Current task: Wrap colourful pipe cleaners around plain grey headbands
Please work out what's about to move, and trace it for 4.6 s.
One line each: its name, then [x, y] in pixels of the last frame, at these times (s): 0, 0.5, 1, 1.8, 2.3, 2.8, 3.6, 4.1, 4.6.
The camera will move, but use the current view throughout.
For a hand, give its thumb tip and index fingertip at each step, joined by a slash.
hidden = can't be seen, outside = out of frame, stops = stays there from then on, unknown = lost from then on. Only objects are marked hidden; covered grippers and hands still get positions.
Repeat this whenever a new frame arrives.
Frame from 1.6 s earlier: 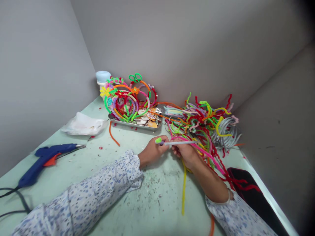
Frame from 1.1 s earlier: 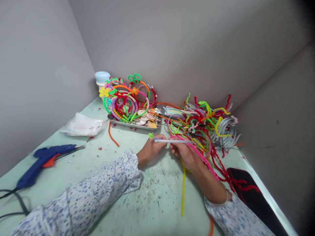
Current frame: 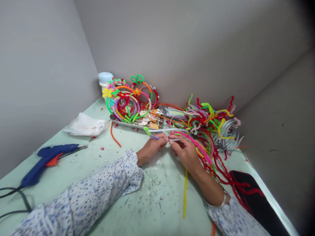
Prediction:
grey headband partly wrapped in green and purple: [172, 140] [173, 139] [173, 139] [174, 141] [175, 147] [174, 140] [172, 141] [176, 139] [177, 138]
bright pink pipe cleaner: [193, 140] [190, 137] [187, 135] [186, 133] [183, 120] [190, 118] [192, 130] [189, 134] [189, 132]
left hand: [169, 140]/[165, 145] [170, 139]/[165, 145] [169, 139]/[165, 145] [170, 141]/[165, 146] [172, 146]/[167, 150] [170, 140]/[166, 145] stops
right hand: [170, 141]/[169, 137] [170, 141]/[168, 136] [171, 141]/[169, 136] [174, 142]/[169, 135] [175, 137]/[172, 134] [171, 144]/[168, 137] [173, 141]/[171, 145] stops

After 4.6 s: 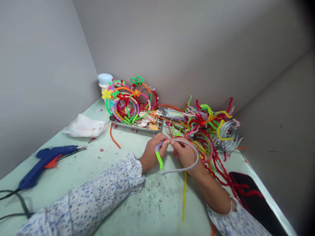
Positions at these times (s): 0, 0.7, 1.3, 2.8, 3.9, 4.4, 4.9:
grey headband partly wrapped in green and purple: [177, 140] [163, 134] [171, 142] [172, 142] [173, 143] [173, 144] [171, 138]
bright pink pipe cleaner: [189, 134] [176, 141] [180, 149] [188, 168] [191, 166] [199, 147] [204, 152]
left hand: [170, 141]/[170, 146] [162, 136]/[161, 142] [168, 140]/[167, 145] [169, 143]/[166, 147] [171, 144]/[167, 147] [171, 143]/[168, 148] [170, 144]/[167, 150]
right hand: [172, 141]/[171, 146] [177, 139]/[175, 135] [181, 139]/[178, 139] [171, 145]/[171, 145] [172, 145]/[172, 144] [172, 145]/[174, 146] [174, 144]/[176, 148]

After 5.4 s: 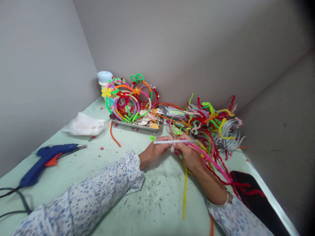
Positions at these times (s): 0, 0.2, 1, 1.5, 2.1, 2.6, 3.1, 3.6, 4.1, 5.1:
grey headband partly wrapped in green and purple: [174, 142] [171, 139] [176, 139] [174, 139] [172, 140] [172, 141] [172, 140] [173, 139] [171, 135] [177, 142]
bright pink pipe cleaner: [205, 155] [203, 145] [205, 152] [203, 153] [201, 142] [197, 134] [192, 135] [184, 134] [190, 124] [191, 130]

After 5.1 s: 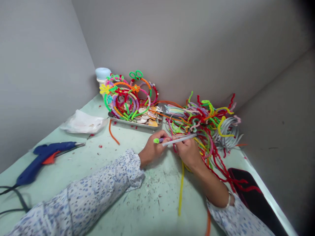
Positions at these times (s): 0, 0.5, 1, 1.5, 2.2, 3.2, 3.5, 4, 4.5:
grey headband partly wrapped in green and purple: [176, 140] [175, 138] [171, 133] [170, 135] [170, 142] [173, 140] [172, 140] [172, 142] [173, 136]
bright pink pipe cleaner: [190, 128] [187, 132] [173, 141] [174, 146] [188, 160] [186, 160] [196, 142] [202, 151] [200, 145]
right hand: [175, 138]/[174, 146] [174, 138]/[174, 145] [177, 134]/[176, 136] [176, 135]/[175, 139] [178, 148]/[174, 150] [172, 142]/[171, 141] [170, 142]/[173, 142] [173, 141]/[175, 142] unknown

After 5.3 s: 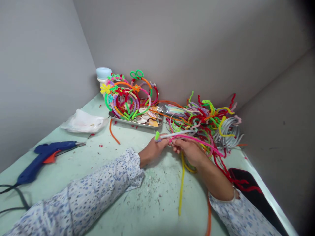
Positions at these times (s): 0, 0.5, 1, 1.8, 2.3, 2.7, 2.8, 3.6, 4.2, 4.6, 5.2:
grey headband partly wrapped in green and purple: [175, 134] [176, 135] [177, 137] [181, 144] [178, 140] [177, 146] [175, 141] [172, 136] [172, 137] [172, 136] [175, 141]
bright pink pipe cleaner: [199, 141] [201, 139] [201, 141] [200, 143] [199, 141] [196, 150] [194, 147] [191, 135] [188, 133] [186, 133] [186, 135]
left hand: [172, 141]/[173, 146] [172, 141]/[173, 147] [172, 142]/[173, 146] [173, 143]/[173, 148] [173, 142]/[173, 144] [172, 139]/[170, 142] [172, 141]/[170, 142] [167, 136]/[163, 141] [169, 137]/[165, 141] [170, 137]/[166, 142] [170, 137]/[168, 141]

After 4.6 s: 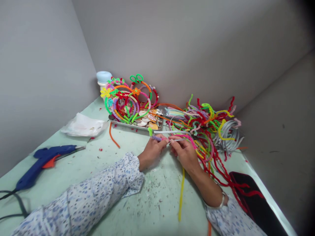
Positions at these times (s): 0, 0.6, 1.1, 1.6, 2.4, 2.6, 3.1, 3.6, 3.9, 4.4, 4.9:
grey headband partly wrapped in green and purple: [172, 140] [175, 145] [177, 144] [176, 142] [171, 139] [171, 139] [171, 139] [171, 137] [165, 133] [171, 139] [173, 139]
bright pink pipe cleaner: [186, 136] [185, 138] [185, 137] [172, 140] [174, 144] [174, 144] [175, 145] [181, 145] [181, 142] [194, 147] [194, 154]
left hand: [170, 140]/[166, 145] [170, 140]/[168, 144] [170, 141]/[168, 145] [169, 139]/[169, 142] [168, 140]/[167, 144] [169, 140]/[167, 145] [168, 140]/[167, 144] [165, 139]/[164, 143] [163, 134]/[161, 139] [169, 138]/[165, 145] [168, 141]/[166, 145]
right hand: [172, 140]/[169, 138] [173, 140]/[170, 139] [173, 139]/[170, 141] [176, 137]/[174, 146] [180, 136]/[177, 137] [179, 136]/[177, 138] [179, 136]/[177, 136] [189, 135]/[185, 133] [187, 141]/[182, 140] [174, 141]/[172, 138] [172, 143]/[170, 141]

